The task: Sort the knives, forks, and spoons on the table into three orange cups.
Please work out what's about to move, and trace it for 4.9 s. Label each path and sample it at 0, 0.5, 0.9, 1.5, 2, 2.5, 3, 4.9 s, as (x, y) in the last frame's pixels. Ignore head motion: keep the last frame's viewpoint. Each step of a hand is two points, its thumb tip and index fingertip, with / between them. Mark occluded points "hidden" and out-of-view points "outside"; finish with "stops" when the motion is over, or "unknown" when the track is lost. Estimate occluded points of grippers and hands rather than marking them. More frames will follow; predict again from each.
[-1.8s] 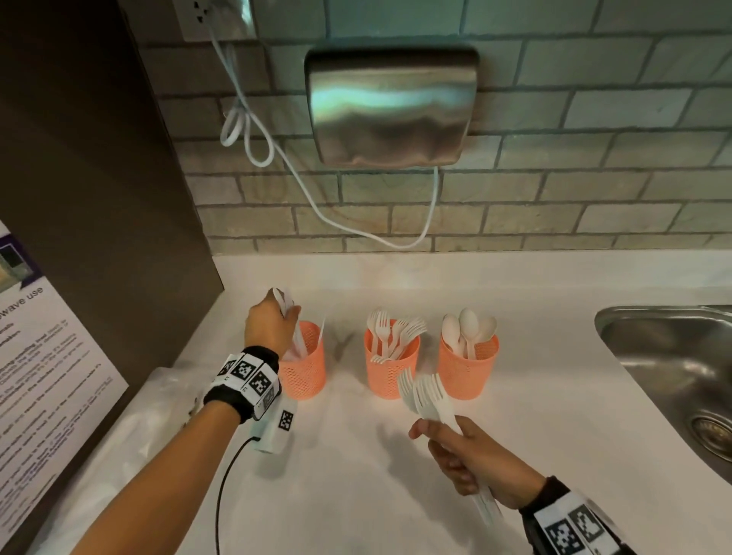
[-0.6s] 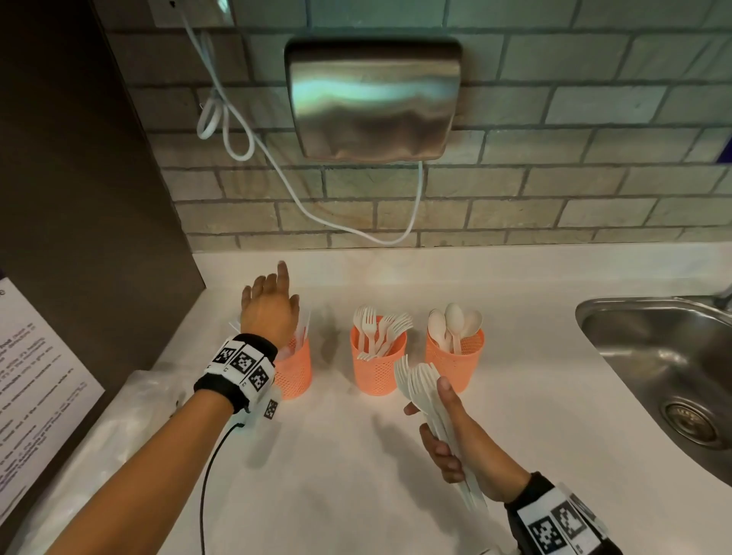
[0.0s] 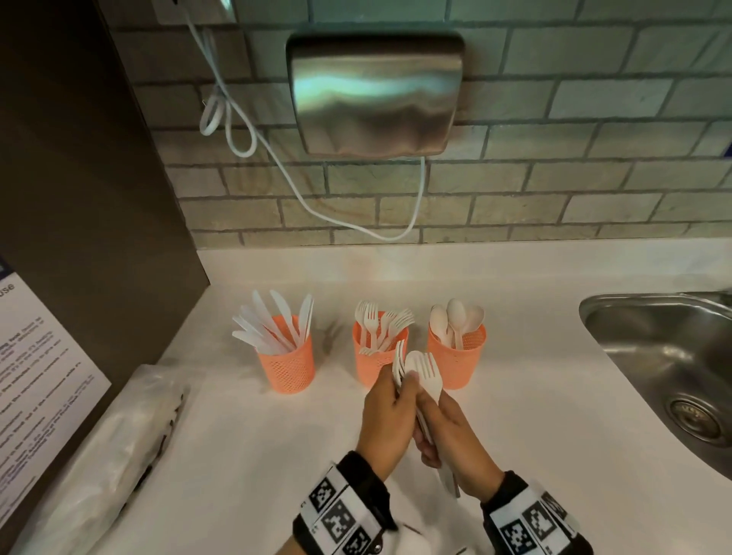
bunch of white plastic forks: (421, 403) (425, 413) (373, 400) (404, 421) (407, 421) (410, 422) (396, 373) (375, 332)
white plastic spoon: (429, 410) (444, 430) (479, 422) (451, 444) (455, 446) (456, 424) (489, 420) hidden
left hand: (414, 368)/(416, 367) (412, 361)/(420, 366) (390, 356)/(394, 362) (442, 389)/(425, 407) (435, 392)/(426, 408) (434, 396)/(435, 402) (416, 343)/(424, 351) unknown
right hand: (412, 381)/(401, 403) (430, 394)/(407, 417) (464, 391)/(450, 410) (426, 407)/(424, 417) (443, 405)/(438, 435) (438, 403)/(425, 404) (473, 402)/(457, 401) unknown

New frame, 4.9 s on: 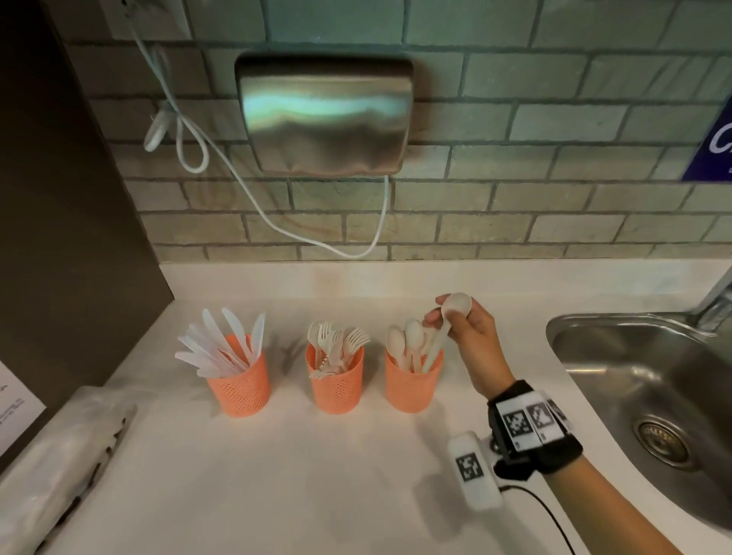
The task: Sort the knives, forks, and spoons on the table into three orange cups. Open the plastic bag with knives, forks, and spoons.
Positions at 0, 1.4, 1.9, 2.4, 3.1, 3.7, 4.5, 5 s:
clear plastic zip bag: (60, 467) (60, 467) hidden hidden hidden hidden hidden (265, 513)

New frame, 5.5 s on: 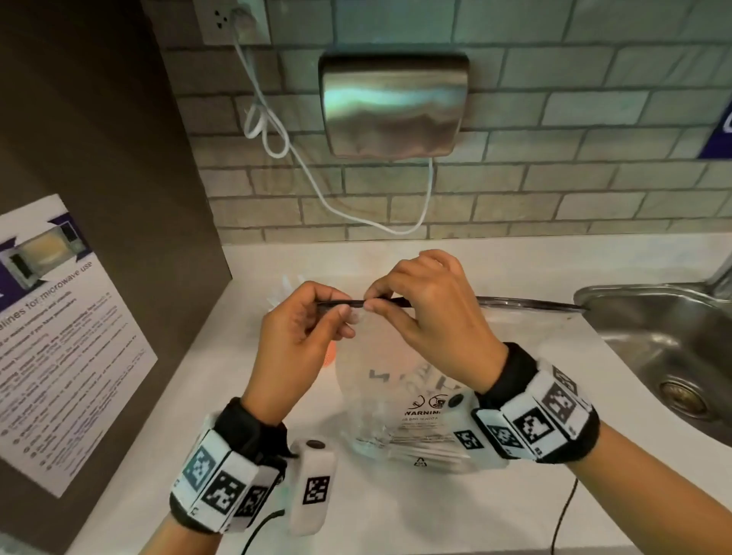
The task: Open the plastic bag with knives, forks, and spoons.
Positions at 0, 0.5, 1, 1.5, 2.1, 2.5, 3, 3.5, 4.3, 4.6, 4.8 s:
clear plastic zip bag: (417, 387) (433, 376) (429, 386) (408, 421) (445, 428) (413, 432) (439, 426) (420, 441) (437, 409) (442, 398) (432, 412)
left hand: (345, 307)/(349, 303) (327, 298)/(330, 294) (341, 340)/(348, 325) (373, 334)/(338, 340) (400, 475)/(397, 452) (344, 385)/(367, 375) (387, 399)/(398, 413) (366, 369)/(385, 372) (374, 371)/(389, 373) (405, 358)/(419, 355) (395, 394)/(411, 399)
right hand: (367, 299)/(370, 303) (555, 305)/(559, 310) (531, 329)/(535, 327) (447, 481)/(440, 464) (521, 397)/(523, 389) (483, 476)/(481, 457) (537, 413)/(503, 410) (476, 455)/(476, 467) (497, 366)/(478, 372) (493, 375)/(469, 357) (457, 403)/(434, 404)

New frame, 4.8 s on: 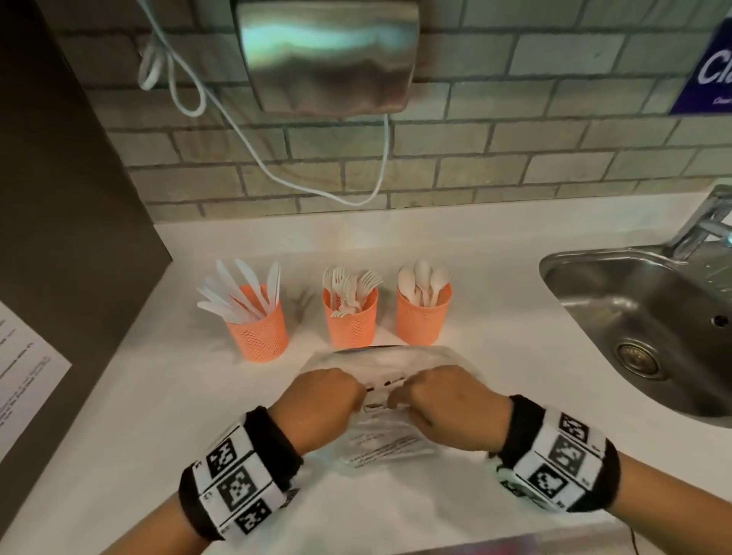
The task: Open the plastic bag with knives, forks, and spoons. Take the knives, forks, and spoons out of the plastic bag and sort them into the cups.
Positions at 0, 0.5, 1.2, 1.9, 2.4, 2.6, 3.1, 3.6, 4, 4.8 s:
clear plastic zip bag: (383, 410) (382, 413) (380, 413) (388, 447) (377, 439) (378, 437) (369, 430) (365, 417) (359, 417) (355, 420)
bunch of mixed white plastic cutlery: hidden hidden hidden (387, 447) (377, 431) (376, 437) (347, 426) (347, 426) (347, 426) (336, 419)
left hand: (342, 392)/(362, 394) (362, 436)/(351, 403) (347, 409)/(335, 406) (308, 507)/(301, 521) (337, 446)/(345, 391) (338, 457)/(349, 376) (334, 454)/(350, 373) (319, 416)/(330, 393) (292, 520)/(322, 472) (291, 494)/(305, 474)
right hand: (409, 400)/(386, 400) (426, 436)/(436, 428) (434, 433)/(434, 424) (414, 414)/(411, 397) (430, 452)/(396, 395) (421, 449)/(402, 397) (403, 442)/(374, 389) (366, 425)/(349, 396) (376, 431)/(353, 379) (368, 422)/(350, 393)

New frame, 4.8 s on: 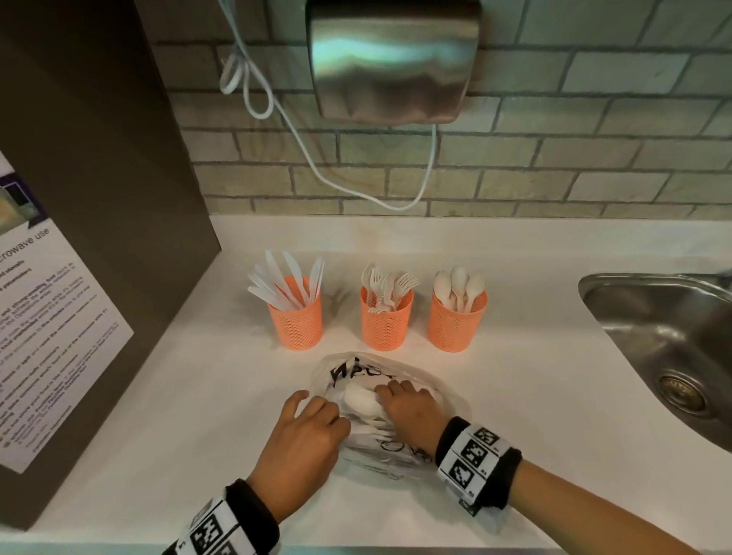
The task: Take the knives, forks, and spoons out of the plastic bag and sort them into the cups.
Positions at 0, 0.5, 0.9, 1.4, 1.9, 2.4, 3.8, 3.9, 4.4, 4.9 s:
bunch of mixed white plastic cutlery: (372, 403) (371, 401) (377, 400) (374, 392) (379, 382) (439, 320) (383, 398) (381, 401) (375, 401) (383, 401)
left hand: (318, 474)/(334, 456) (325, 464)/(337, 456) (327, 458)/(338, 448) (332, 450)/(338, 447) (332, 463)/(341, 450) (357, 460)/(345, 438) (350, 419)/(331, 367) stops
right hand: (394, 418)/(379, 389) (375, 432)/(372, 374) (380, 423)/(379, 386) (370, 419)/(367, 381) (380, 418)/(364, 370) (410, 359)/(403, 335) (395, 415)/(394, 399) (395, 413)/(399, 400) (386, 414)/(378, 387) (391, 414)/(387, 387)

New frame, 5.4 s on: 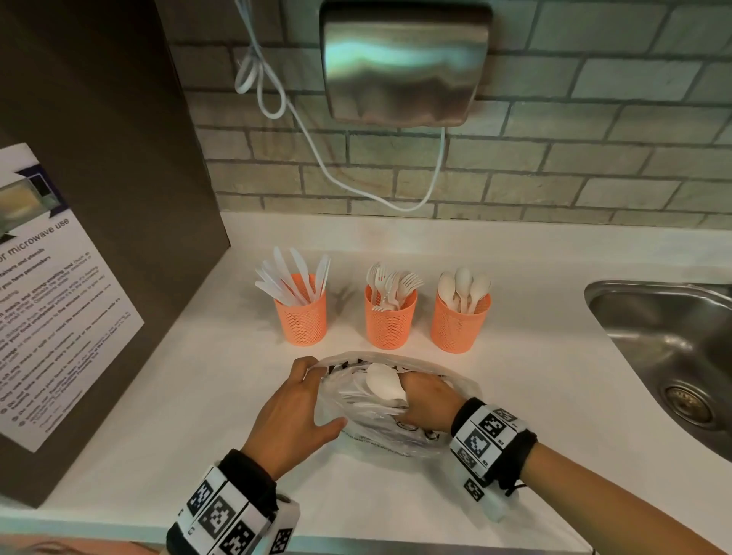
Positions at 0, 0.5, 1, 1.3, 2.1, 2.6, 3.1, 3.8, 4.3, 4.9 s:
clear plastic zip bag: (392, 404) (394, 405) (391, 406) (390, 404) (366, 402) stops
bunch of mixed white plastic cutlery: (387, 389) (384, 392) (383, 390) (387, 387) (413, 326) (538, 295) hidden hidden hidden hidden
left hand: (352, 414)/(333, 361) (351, 417)/(332, 368) (349, 417)/(332, 367) (349, 416)/(328, 366) (308, 392)/(304, 372) (321, 411)/(315, 396) unknown
right hand: (392, 411)/(386, 385) (389, 414)/(386, 387) (389, 415)/(385, 383) (388, 410)/(378, 378) (380, 352)/(384, 336) (491, 294)/(502, 295) unknown

